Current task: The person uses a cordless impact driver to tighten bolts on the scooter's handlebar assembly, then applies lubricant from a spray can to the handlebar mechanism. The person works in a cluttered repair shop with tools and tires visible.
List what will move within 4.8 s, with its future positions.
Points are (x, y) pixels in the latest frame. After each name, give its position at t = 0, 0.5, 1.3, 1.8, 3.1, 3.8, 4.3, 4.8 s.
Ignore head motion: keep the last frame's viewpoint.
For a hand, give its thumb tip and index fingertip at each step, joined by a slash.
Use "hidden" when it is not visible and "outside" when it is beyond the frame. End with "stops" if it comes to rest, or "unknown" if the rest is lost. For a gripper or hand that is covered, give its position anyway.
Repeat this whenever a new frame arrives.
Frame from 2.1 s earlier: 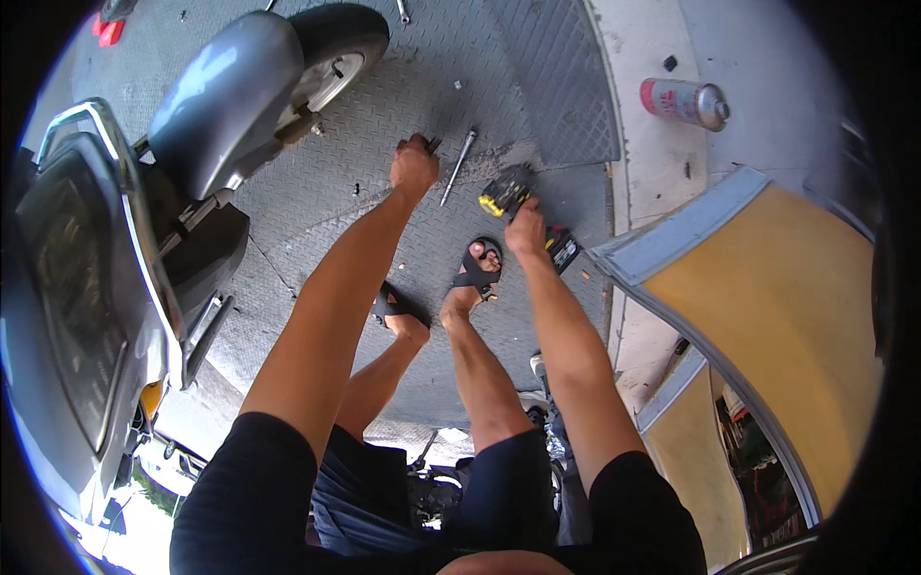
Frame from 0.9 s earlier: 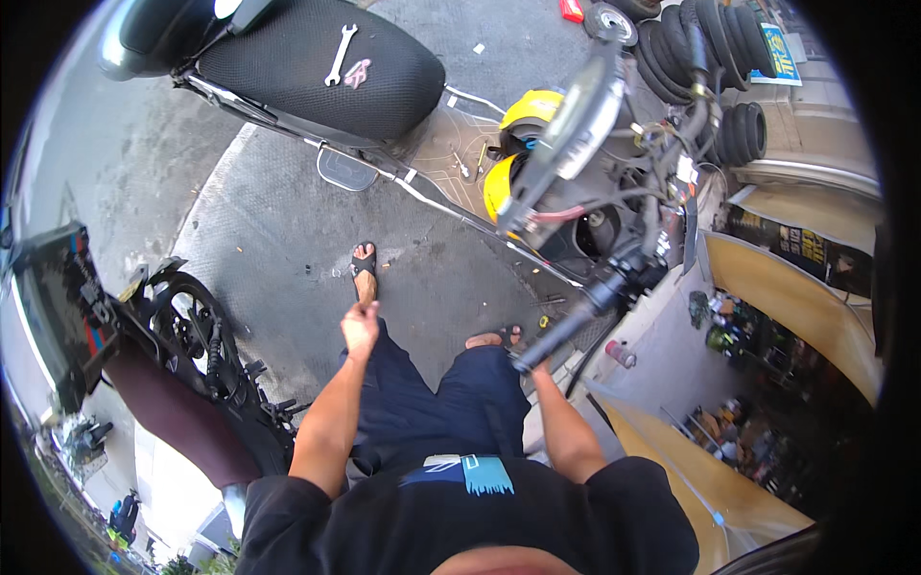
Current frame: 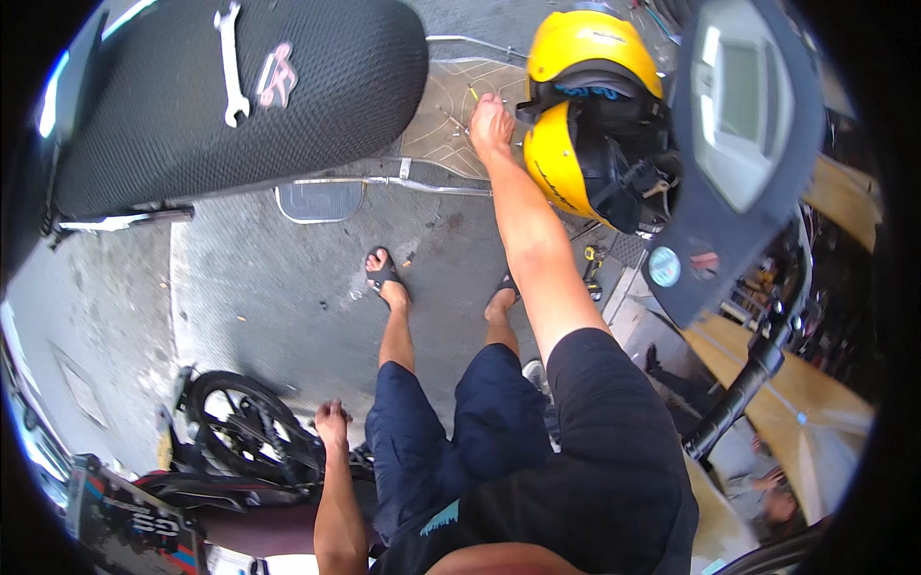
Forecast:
yellow and gray cordless impact driver: (593, 269) (593, 269) (584, 260) (677, 322) (820, 412) (841, 398) (856, 406) (858, 398)
long yellow screwdriver bit: (475, 95) (520, 190) (565, 320) (748, 289) (854, 392) (845, 380) (852, 399) (854, 395)
small dark bit adapter: hidden hidden hidden (726, 313) (820, 382) (829, 367) (842, 378) (843, 370)
left hand: (336, 399)/(339, 404) (476, 298)/(482, 304) (557, 329)/(553, 325) (731, 294)/(727, 280) (831, 362)/(832, 358) (829, 345)/(832, 345) (835, 354)/(841, 360) (834, 346)/(840, 350)
right hand: (479, 104)/(483, 105) (501, 335)/(511, 317) (578, 261)/(585, 260) (663, 330)/(664, 315) (801, 436)/(815, 420) (827, 429)/(837, 411) unknown

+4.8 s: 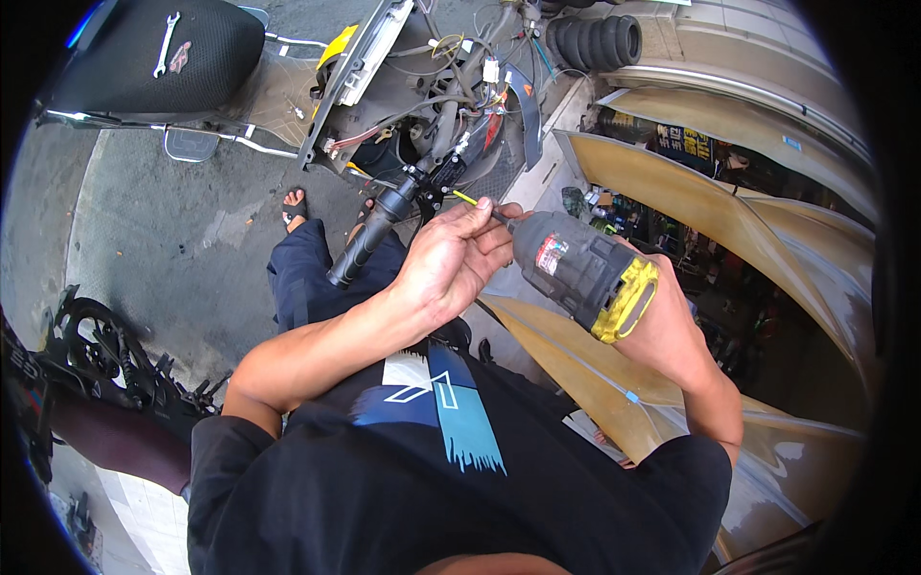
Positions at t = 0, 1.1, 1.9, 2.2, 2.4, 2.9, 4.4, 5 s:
yellow and gray cordless impact driver: (584, 275) (587, 241) (569, 220) (572, 224) (575, 236) (603, 261) (579, 152) (572, 166)
long yellow screwdriver bit: (466, 198) (461, 196) (453, 195) (454, 194) (463, 198) (482, 203) (470, 157) (469, 161)
left hand: (482, 197)/(499, 204) (466, 190)/(488, 201) (458, 186)/(479, 188) (463, 189)/(482, 190) (455, 195)/(479, 196) (457, 191)/(472, 189) (438, 187)/(430, 147) (454, 170)/(454, 152)
right hand: (584, 311)/(603, 279) (607, 217)/(615, 192) (597, 216)/(586, 180) (601, 227)/(601, 189) (601, 240)/(608, 203) (618, 267)/(629, 229) (598, 187)/(583, 169) (596, 199)/(592, 183)

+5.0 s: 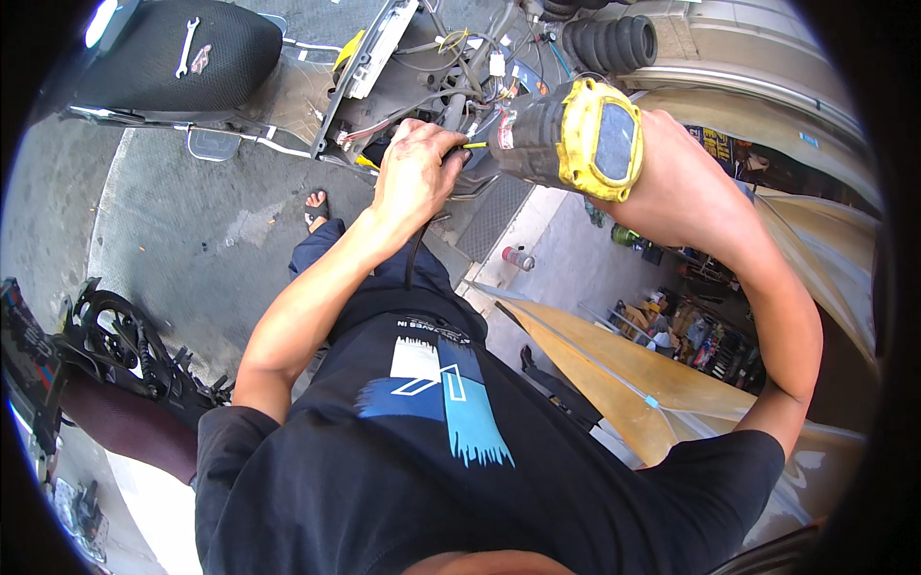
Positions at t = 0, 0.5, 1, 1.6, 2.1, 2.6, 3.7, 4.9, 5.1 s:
yellow and gray cordless impact driver: (571, 141) (604, 157) (605, 257) (492, 289) (463, 253) stops
long yellow screwdriver bit: (473, 145) (487, 143) (504, 182) (493, 244) (463, 220) stops
small dark bit adapter: hidden hidden (554, 205) (501, 261) (469, 232) (470, 234) hidden hidden hidden
red and silver metal can: (518, 257) (518, 257) (518, 257) (518, 257) (518, 257) (521, 261) (507, 240) (527, 302) (512, 309)
small silver can cap: hidden hidden hidden (535, 266) (535, 266) (536, 266) (545, 248) (584, 341) (583, 369)
small black reservoir cover: hidden hidden hidden hidden hidden hidden (439, 139) (171, 45) (169, 40)
left hand: (462, 158)/(462, 141) (464, 153)/(465, 136) (466, 188)/(493, 151) (380, 115)/(371, 85) (361, 61)/(339, 28) (348, 85)/(328, 55) (429, 149)/(435, 117) (168, 51)/(159, 35) (175, 51)/(168, 31)
right hand: (597, 173)/(594, 160) (605, 196)/(607, 175) (569, 267)/(568, 257) (476, 279)/(473, 282) (450, 247)/(449, 249) (514, 253)/(519, 273) (498, 245)/(510, 237) (505, 315)/(559, 314) (485, 331)/(556, 333)

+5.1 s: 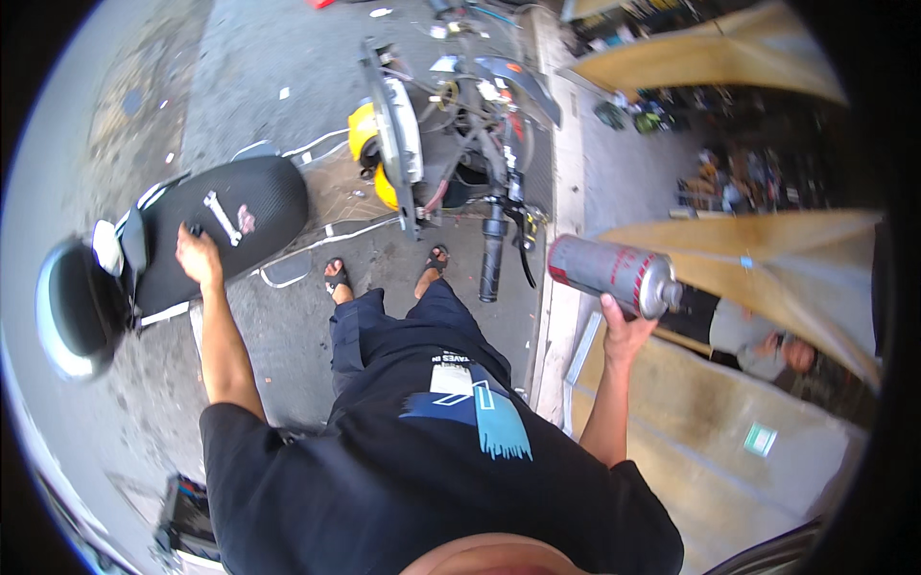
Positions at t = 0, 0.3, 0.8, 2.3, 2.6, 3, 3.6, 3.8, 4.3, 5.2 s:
red and silver metal can: (612, 275) (602, 302) (596, 309) (596, 230) (583, 234) (585, 258) (574, 222) (559, 205) (566, 194) (582, 182)
small silver can cap: (672, 293) (638, 304) (681, 317) (622, 239) (652, 242) (604, 246) (532, 254) (510, 257) hidden hidden
left hand: (204, 232)/(185, 223) (227, 227)/(200, 223) (576, 320)/(579, 302) (540, 218)/(520, 246) (567, 236)/(555, 228) (570, 254)/(553, 253) (494, 210)/(494, 239) (435, 237)/(446, 238) (464, 241)/(480, 250) (472, 239)/(497, 248)
right hand: (602, 297)/(645, 271) (566, 318)/(625, 282) (559, 336)/(570, 269) (548, 263)/(565, 205) (556, 262)/(560, 205) (565, 278)/(557, 220) (557, 240)/(566, 185) (547, 225)/(552, 169) (548, 212)/(546, 154) (563, 201)/(552, 143)

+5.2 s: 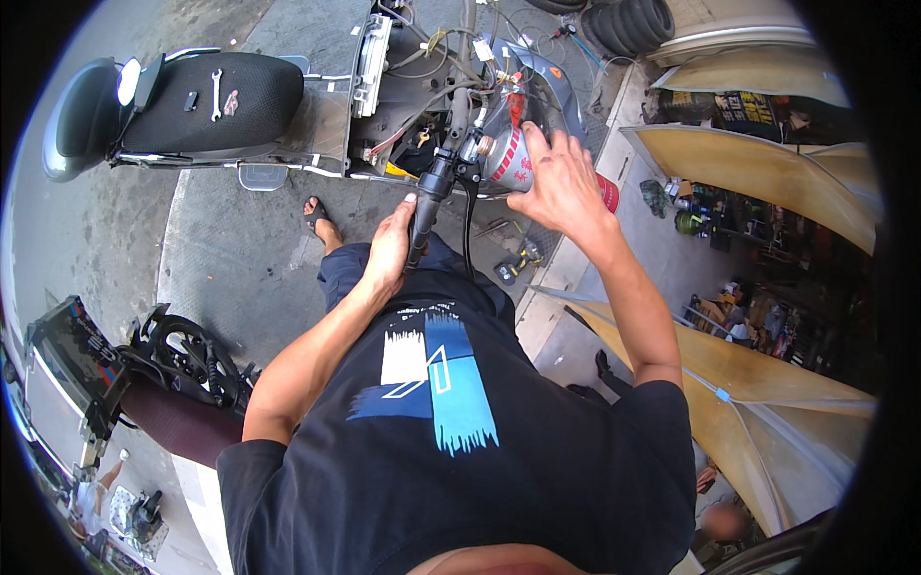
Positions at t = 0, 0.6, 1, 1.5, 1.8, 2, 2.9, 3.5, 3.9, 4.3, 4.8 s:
red and silver metal can: (544, 171) (549, 169) (552, 166) (552, 165) (552, 166) (552, 166) (518, 167) (542, 246) (569, 267) (578, 290) (586, 345)
small silver can cap: hidden hidden hidden hidden hidden hidden hidden hidden (564, 253) (576, 284) (581, 340)
left hand: (403, 195)/(430, 221) (409, 197)/(431, 225) (411, 198)/(433, 223) (407, 197)/(431, 225) (407, 197)/(428, 221) (407, 197)/(428, 220) (388, 208)/(398, 201) (512, 204)/(514, 173) (548, 268)/(565, 220) (547, 300)/(560, 260) (527, 347)/(549, 321)
right hand: (522, 196)/(533, 124) (526, 194)/(535, 120) (527, 193)/(534, 120) (527, 193)/(534, 120) (528, 192)/(534, 119) (525, 190)/(535, 125) (515, 201)/(541, 138) (503, 272)/(549, 208) (513, 289)/(565, 227) (518, 308)/(570, 245) (512, 354)/(560, 303)

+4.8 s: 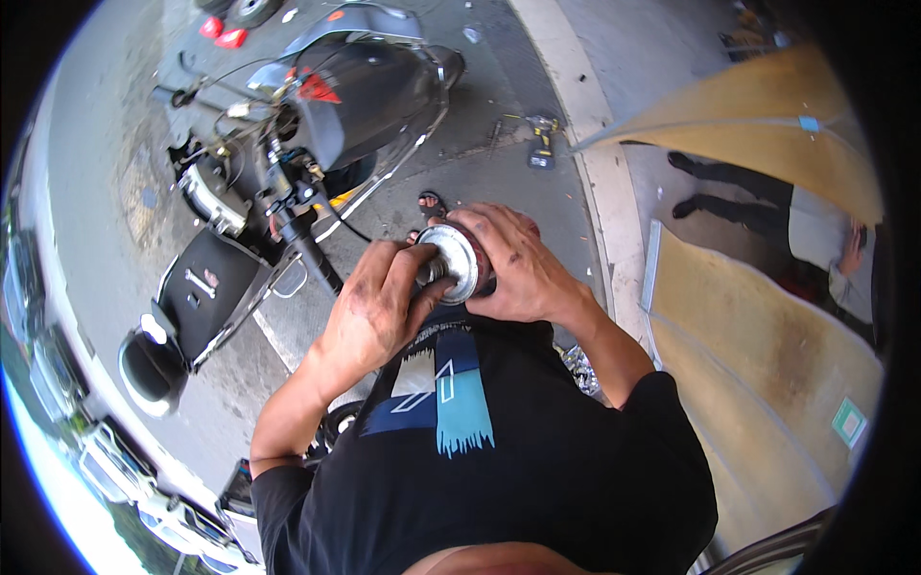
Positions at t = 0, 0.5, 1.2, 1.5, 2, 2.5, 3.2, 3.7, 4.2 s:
red and silver metal can: (458, 260) (519, 190) (507, 148) (510, 132) (512, 141) stops
small silver can cap: (433, 267) (500, 191) (505, 139) (507, 137) (514, 143) stops
left hand: (443, 291)/(430, 255) (490, 202)/(467, 205) (489, 166)/(501, 154) (484, 211)/(471, 196) (287, 373)/(302, 357) (308, 249)/(374, 207) (311, 249)/(366, 205) (317, 244)/(369, 206) (336, 239)/(357, 227)
right hand: (468, 293)/(454, 214) (498, 237)/(494, 174) (502, 174)/(491, 153) (502, 154)/(513, 133) (522, 172)/(524, 168) (521, 193)/(523, 187) (527, 268)/(526, 265) (509, 269)/(510, 263) (503, 271)/(507, 265)

